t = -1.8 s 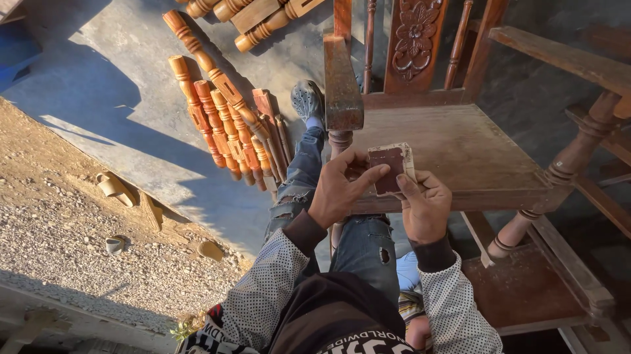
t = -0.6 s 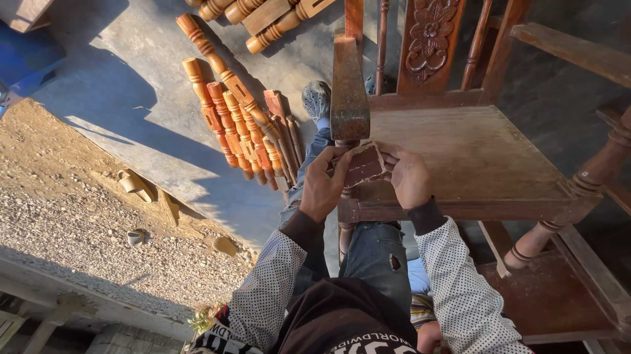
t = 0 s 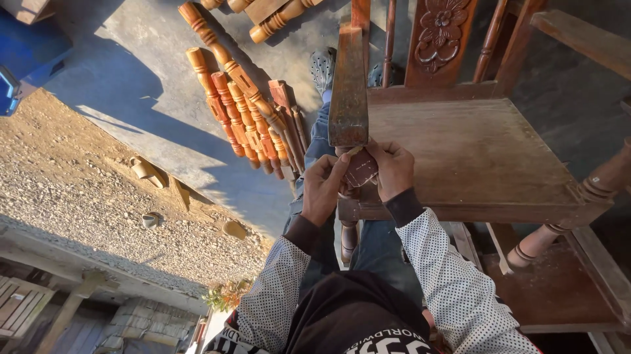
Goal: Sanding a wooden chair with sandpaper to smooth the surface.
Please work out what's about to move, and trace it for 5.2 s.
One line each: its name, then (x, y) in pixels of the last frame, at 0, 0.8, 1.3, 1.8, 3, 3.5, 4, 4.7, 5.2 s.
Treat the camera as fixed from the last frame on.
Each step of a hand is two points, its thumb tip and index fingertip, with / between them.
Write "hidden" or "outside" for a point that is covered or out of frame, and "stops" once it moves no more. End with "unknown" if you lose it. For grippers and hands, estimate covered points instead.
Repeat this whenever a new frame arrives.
folded maroon sandpaper: (360, 168) (364, 161) (361, 161) (360, 151) (350, 158) (354, 153) (348, 151) (352, 150) (362, 140)
left hand: (342, 153)/(347, 169) (352, 146)/(350, 161) (352, 152)/(353, 166) (347, 140)/(356, 154) (341, 146)/(341, 161) (350, 150)/(350, 164) (347, 149)/(350, 165) (343, 139)/(346, 148) (349, 132)/(347, 145)
right hand: (372, 135)/(372, 147) (381, 129)/(379, 133) (372, 126)/(372, 131) (366, 114)/(366, 119) (376, 131)/(375, 138) (374, 126)/(368, 134) (361, 125)/(361, 132) (370, 115)/(370, 122) (361, 102)/(363, 111)

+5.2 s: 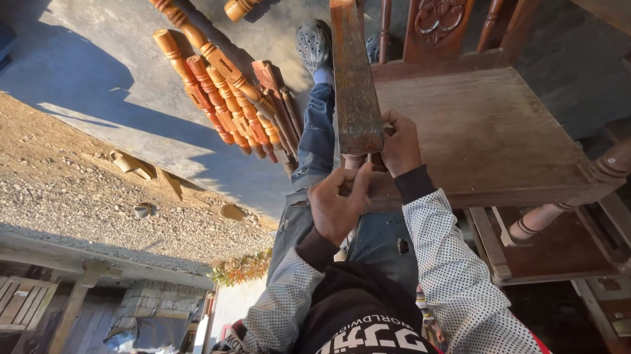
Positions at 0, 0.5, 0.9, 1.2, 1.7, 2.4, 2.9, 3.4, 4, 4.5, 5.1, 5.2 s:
folded maroon sandpaper: (374, 162) (366, 157) (364, 160) (363, 161) (365, 154) (365, 162) (347, 117) (402, 165) (379, 158) (375, 157) (366, 155) (367, 154)
left hand: (361, 162)/(359, 175) (342, 85)/(344, 80) (351, 92)/(358, 85) (353, 93)/(361, 84) (356, 97)/(365, 88) (359, 94)/(368, 86) (354, 97)/(363, 87) (345, 79)/(350, 73) (366, 155)/(369, 156) (348, 138)/(352, 160) (351, 125)/(356, 145) (353, 126)/(356, 145)
right hand: (367, 116)/(370, 125) (358, 120)/(362, 125) (363, 127)/(367, 132) (374, 115)/(380, 130) (372, 117)/(374, 127) (360, 128)/(361, 133) (334, 122)/(341, 126) (401, 144)/(399, 135) (399, 155)/(401, 150) (391, 136)/(390, 149) (375, 140)/(377, 165) (378, 141)/(381, 166)

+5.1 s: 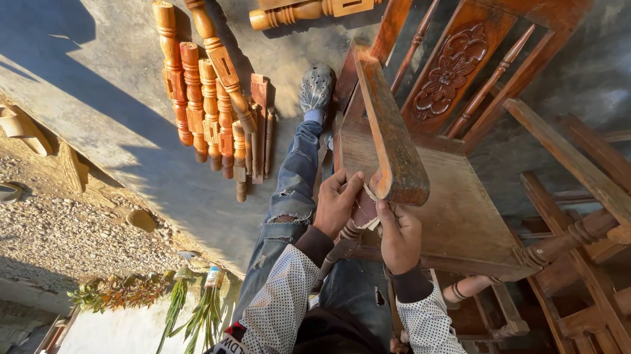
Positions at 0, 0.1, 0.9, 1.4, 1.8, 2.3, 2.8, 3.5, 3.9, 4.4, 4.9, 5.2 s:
folded maroon sandpaper: (366, 208) (368, 208) (359, 199) (356, 202) (359, 201) (361, 209) (370, 209) (382, 203) (377, 216) (354, 212) (383, 213) (367, 210)
left hand: (360, 173)/(356, 194) (361, 176)/(356, 195) (364, 165)/(357, 180) (368, 165)/(359, 175) (367, 163)/(359, 176) (359, 170)/(354, 188) (359, 174)/(356, 192) (382, 194)/(367, 207) (376, 202)/(360, 214) (353, 192)/(343, 204) (393, 212)/(382, 228) (364, 195)/(352, 205)
right hand: (383, 198)/(374, 223) (387, 200)/(380, 225) (377, 200)/(371, 231) (374, 194)/(362, 219) (375, 195)/(364, 223) (376, 207)/(368, 235) (389, 208)/(385, 232) (406, 186)/(397, 180) (396, 189)/(392, 185) (382, 201)/(380, 204) (397, 185)/(394, 194) (388, 198)/(388, 208)

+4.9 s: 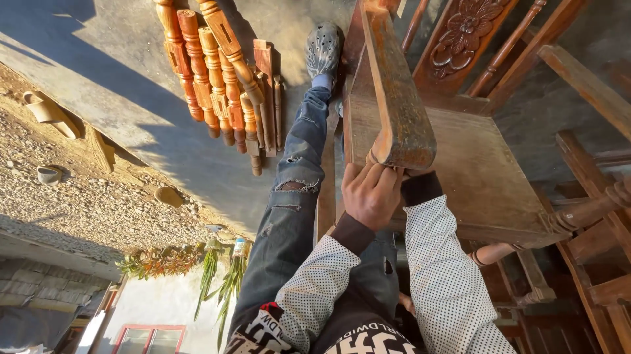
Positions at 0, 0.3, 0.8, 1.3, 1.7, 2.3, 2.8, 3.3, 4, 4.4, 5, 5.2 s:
folded maroon sandpaper: (392, 169) (374, 166) (354, 183) (357, 191) (366, 181) (351, 168) (351, 171) (350, 175) (353, 180) (357, 174) (334, 226) (346, 227)
left hand: (402, 167)/(390, 185) (370, 149)/(358, 161) (344, 210)/(339, 165) (333, 178)/(336, 180) (338, 154)/(337, 170) (364, 144)/(359, 152) (376, 155)/(368, 155) (374, 152)/(358, 157) (382, 157)/(370, 162) (384, 153)/(372, 159) (313, 207)/(313, 211) (319, 208)/(320, 207)
right hand: (410, 138)/(406, 149) (398, 152)/(398, 163) (360, 204)/(370, 200) (380, 194)/(386, 185) (398, 178)/(395, 185) (356, 172)/(353, 196) (354, 176)/(344, 193) (355, 183)/(346, 199) (353, 189)/(341, 204) (361, 186)/(349, 199) (352, 246)/(357, 233) (374, 242)/(377, 231)

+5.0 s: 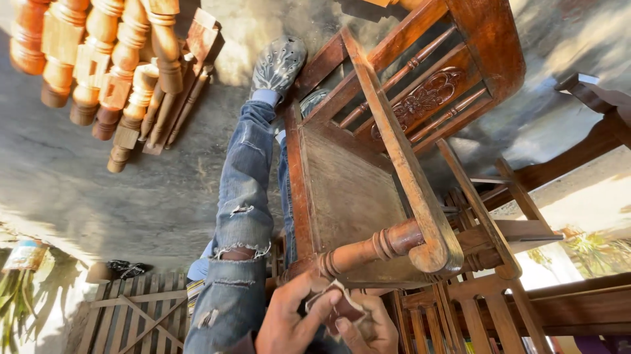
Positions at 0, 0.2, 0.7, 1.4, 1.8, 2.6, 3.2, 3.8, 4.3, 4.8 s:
folded maroon sandpaper: (338, 308) (346, 305) (369, 278) (394, 265) (383, 309) (384, 307) (387, 295) (406, 271) (394, 245) (376, 218)
left hand: (333, 296)/(330, 299) (342, 297)/(341, 295) (359, 254)/(365, 253) (381, 275)/(361, 276) (368, 300)/(374, 295) (365, 299)/(380, 293) (369, 292)/(385, 278) (401, 256)/(394, 248) (383, 227)/(383, 223) (366, 210)/(363, 200)
right hand: (347, 323)/(346, 306) (358, 312)/(355, 298) (362, 295)/(379, 280) (388, 278)/(384, 260) (380, 296)/(391, 287) (378, 295)/(388, 288) (378, 281)/(388, 271) (406, 263)/(405, 248) (393, 242)/(396, 238) (384, 230)/(389, 242)

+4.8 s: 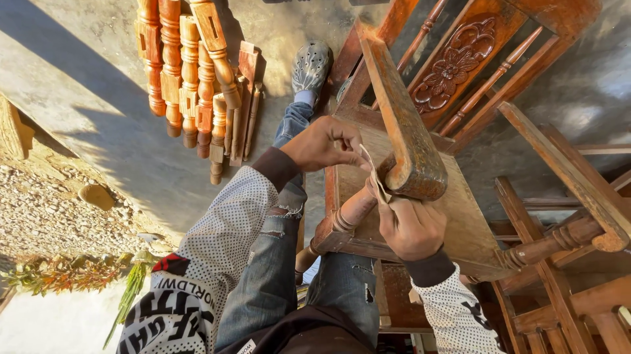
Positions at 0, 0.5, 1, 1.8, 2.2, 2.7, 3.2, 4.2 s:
folded maroon sandpaper: (376, 179) (382, 184) (384, 180) (387, 188) (385, 199) (401, 202) (399, 197) (397, 193)
left hand: (365, 170)/(362, 161) (369, 175)/(368, 164) (367, 170)/(364, 158) (364, 178)/(354, 174) (361, 184)/(354, 189) (375, 193)/(368, 196) (378, 192)/(375, 199) (371, 176)/(371, 177)
right hand: (384, 190)/(393, 207) (388, 193)/(400, 216) (388, 185)/(400, 216) (394, 188)/(400, 188) (402, 215)/(405, 199) (401, 191)/(403, 190) (403, 189)/(400, 187) (408, 201)/(412, 197)

